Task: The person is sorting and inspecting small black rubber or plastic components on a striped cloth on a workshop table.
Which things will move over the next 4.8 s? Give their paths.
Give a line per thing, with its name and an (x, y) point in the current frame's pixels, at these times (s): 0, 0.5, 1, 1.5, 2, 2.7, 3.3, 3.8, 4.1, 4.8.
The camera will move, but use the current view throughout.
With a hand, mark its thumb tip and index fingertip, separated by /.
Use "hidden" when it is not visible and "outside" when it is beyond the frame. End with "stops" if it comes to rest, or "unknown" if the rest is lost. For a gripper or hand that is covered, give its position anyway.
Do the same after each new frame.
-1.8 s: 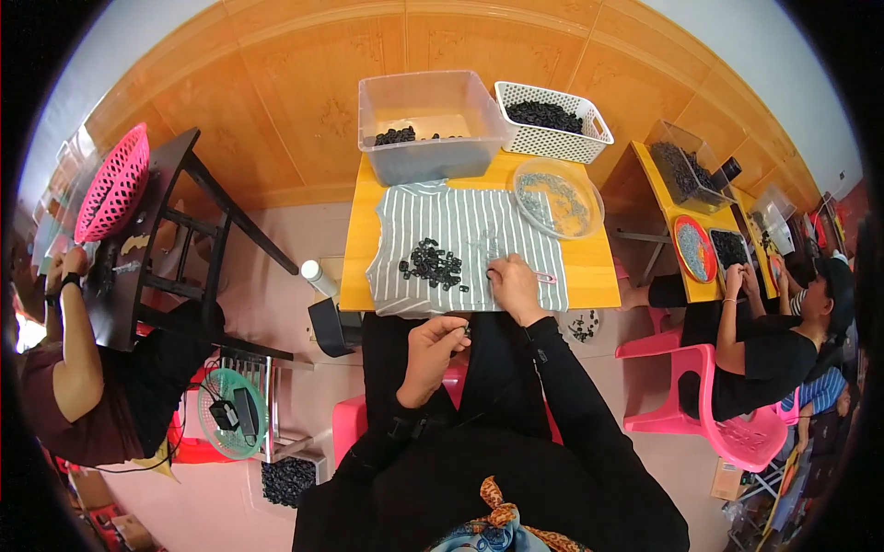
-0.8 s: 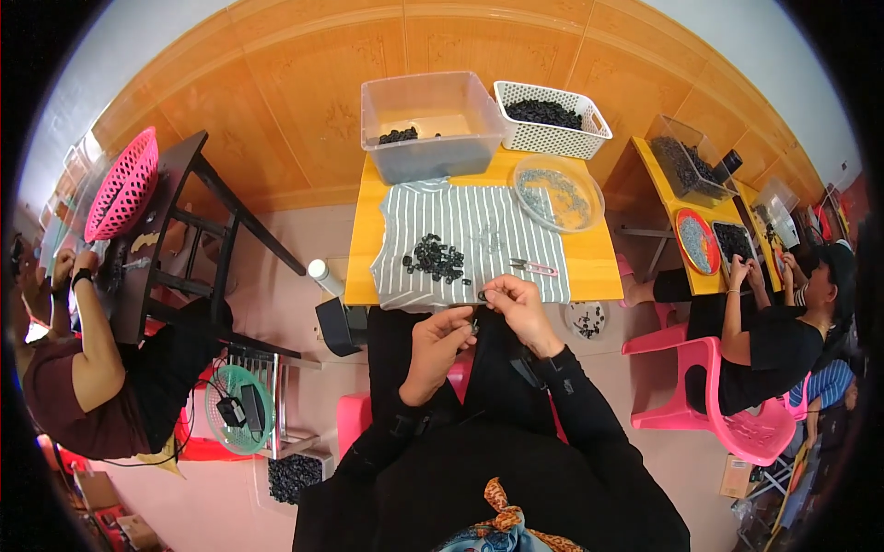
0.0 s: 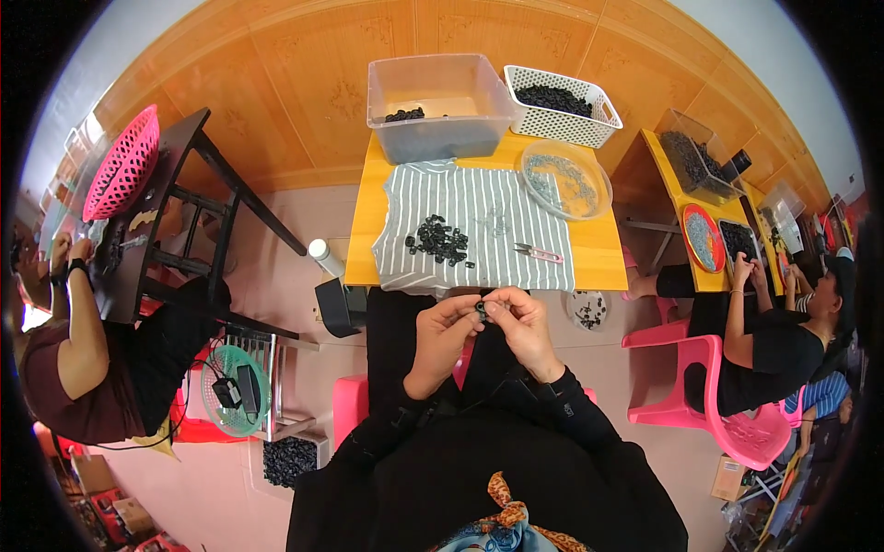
left hand: (476, 314)/(480, 297) (477, 316)/(480, 294) (482, 324)/(486, 301) (482, 323)/(486, 301) (480, 314)/(483, 296) (407, 323)/(409, 309) (302, 319)/(306, 308) (391, 313)/(397, 305) unknown
right hand: (489, 304)/(484, 302) (488, 319)/(487, 299) (492, 325)/(492, 304) (493, 323)/(493, 303) (493, 315)/(492, 306) (474, 311)/(469, 301) (488, 305)/(488, 298) (466, 260)/(462, 254) (466, 258)/(464, 250) (441, 250)/(442, 244)

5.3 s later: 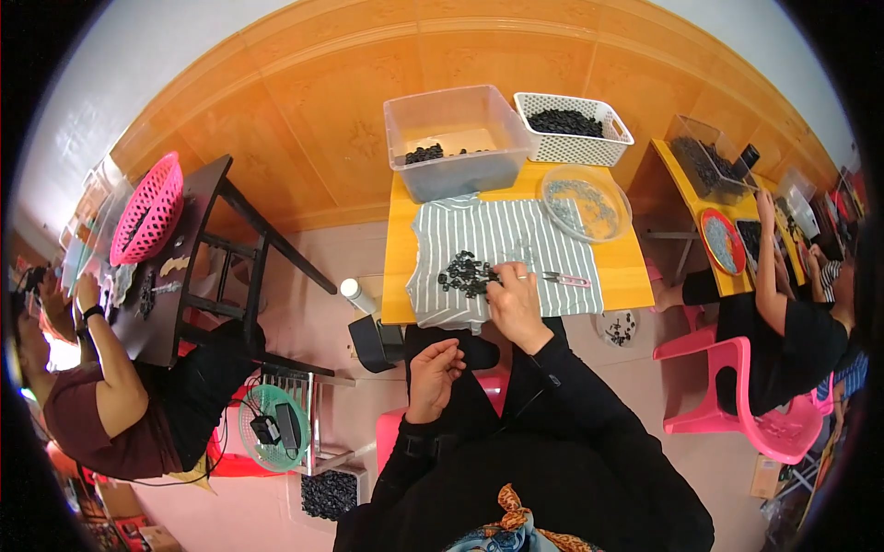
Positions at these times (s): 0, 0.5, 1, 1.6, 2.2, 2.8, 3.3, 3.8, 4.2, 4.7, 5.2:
small black plastic part: hidden hidden (481, 339) hidden hidden (531, 329) (523, 338) (538, 344) (553, 340) (521, 375) (532, 353)
small black plastic part: hidden hidden (533, 299) (533, 299) (533, 299) (533, 299) (533, 299) (533, 299) (530, 314) (525, 334) (520, 356)
left hand: (451, 348)/(456, 341) (463, 350)/(467, 344) (474, 347)/(477, 340) (501, 275)/(499, 270) (503, 273)/(503, 273) (517, 334)/(524, 337) (517, 342)/(522, 344) (521, 326)/(521, 319) (522, 305)/(529, 296) (510, 326)/(511, 314) (509, 357)/(514, 344)
right hand: (494, 296)/(494, 291) (516, 298)/(517, 295) (493, 346)/(492, 340) (543, 346)/(545, 342) (546, 349)/(546, 342) (540, 333)/(539, 327) (536, 341)/(534, 337) (546, 343)/(545, 332) (560, 343)/(554, 331) (528, 377)/(524, 367) (540, 352)/(536, 340)

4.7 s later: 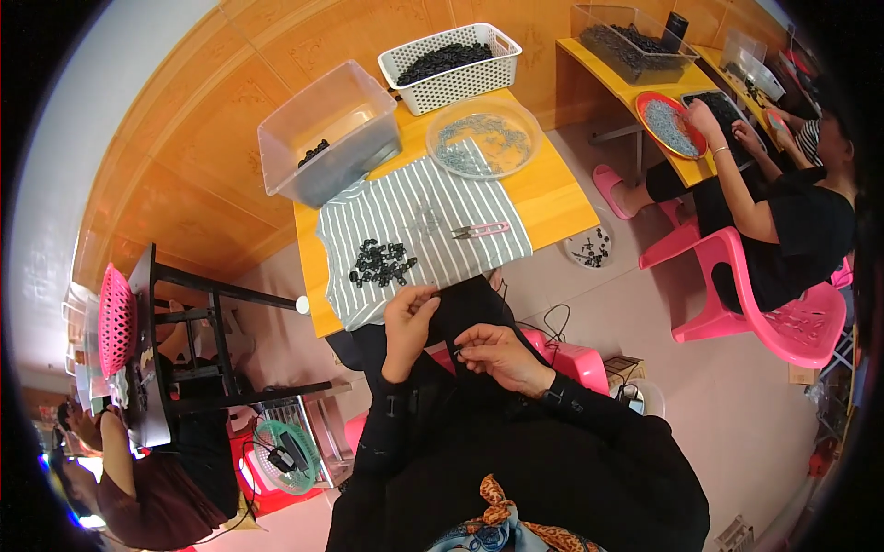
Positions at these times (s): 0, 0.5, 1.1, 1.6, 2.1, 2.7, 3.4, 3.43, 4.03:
small black plastic part: (456, 351) (452, 328) (465, 320) (460, 325) (458, 329) (464, 330) (467, 328) (467, 328) (460, 330)
small black plastic part: (439, 310) (435, 338) (437, 342) (443, 352) (439, 347) (437, 333) (449, 332) stops
left hand: (435, 300)/(432, 288) (431, 339)/(434, 323) (440, 341)/(441, 329) (445, 351)/(446, 338) (438, 348)/(440, 332) (434, 332)/(439, 321) (446, 332)/(448, 312) (446, 332)/(448, 312) (444, 333)/(450, 321)
right hand: (464, 351)/(458, 341) (460, 325)/(452, 313) (471, 318)/(466, 305) (467, 324)/(461, 310) (464, 330)/(460, 312) (469, 332)/(465, 319) (471, 328)/(465, 315) (471, 329)/(465, 316) (467, 336)/(460, 325)

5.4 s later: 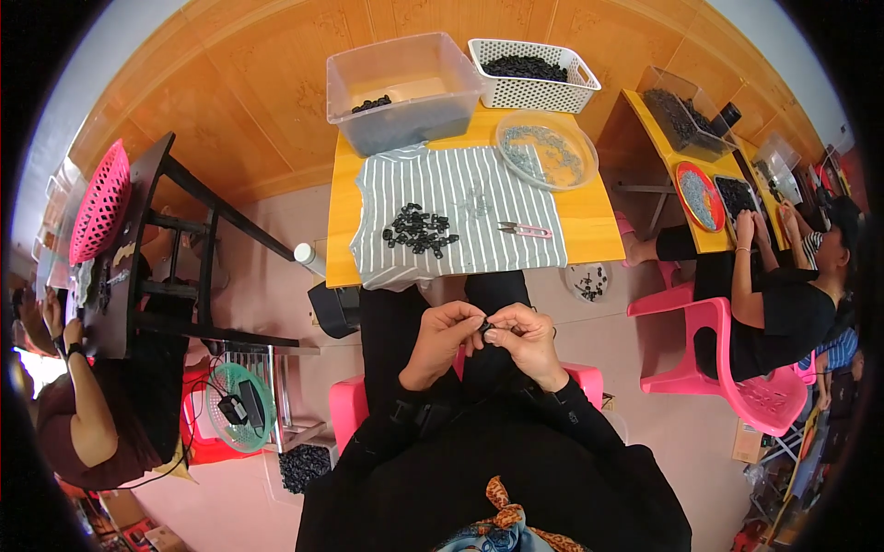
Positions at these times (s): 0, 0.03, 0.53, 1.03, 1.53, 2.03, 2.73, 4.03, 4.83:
left hand: (478, 318)/(484, 319) (478, 318)/(485, 319) (480, 322)/(490, 310) (483, 324)/(490, 309) (481, 324)/(488, 312) (486, 329)/(492, 310) (487, 332)/(493, 311) (476, 331)/(482, 305) (435, 317)/(439, 305)
right hand: (489, 333)/(491, 321) (488, 332)/(490, 320) (490, 325)/(492, 306) (496, 325)/(496, 306) (495, 326)/(497, 310) (498, 326)/(498, 307) (498, 331)/(496, 314) (501, 324)/(499, 314) (435, 264)/(430, 243)

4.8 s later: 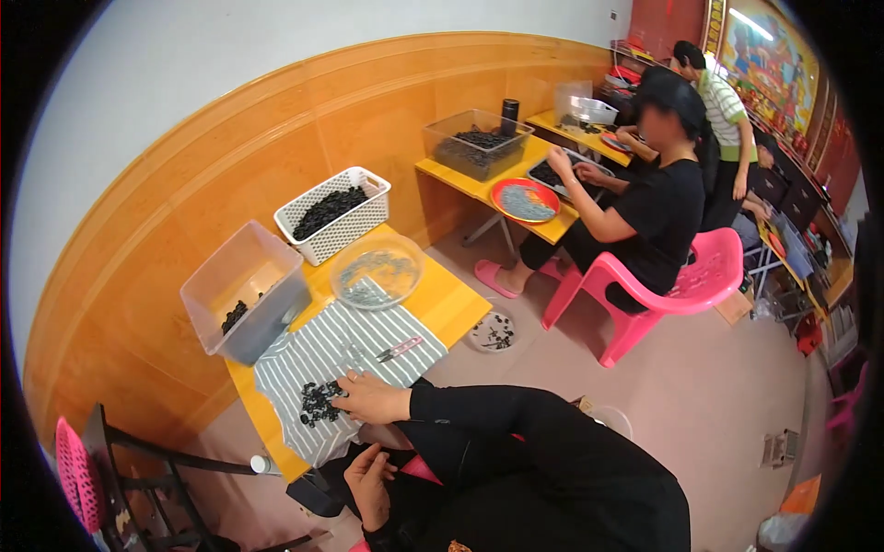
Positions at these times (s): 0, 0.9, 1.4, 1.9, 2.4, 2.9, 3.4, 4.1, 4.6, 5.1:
small black plastic part: hidden hidden hidden hidden (387, 369) (384, 401) (380, 437) (392, 445) hidden hidden
left hand: (381, 456)/(379, 445) (395, 457)/(394, 446) (392, 456)/(391, 445) (390, 450)/(391, 441) (397, 443)/(399, 435) (396, 442)/(397, 433) (378, 442)/(386, 435) (384, 445)/(385, 437) (379, 444)/(379, 438) (381, 442)/(379, 431)
right hand: (355, 417)/(340, 404) (342, 420)/(340, 413) (358, 397)/(353, 394) (355, 381)/(353, 381) (390, 359)/(385, 358) (391, 369)/(389, 365) (387, 440)/(386, 438) (370, 356)/(369, 354) stops

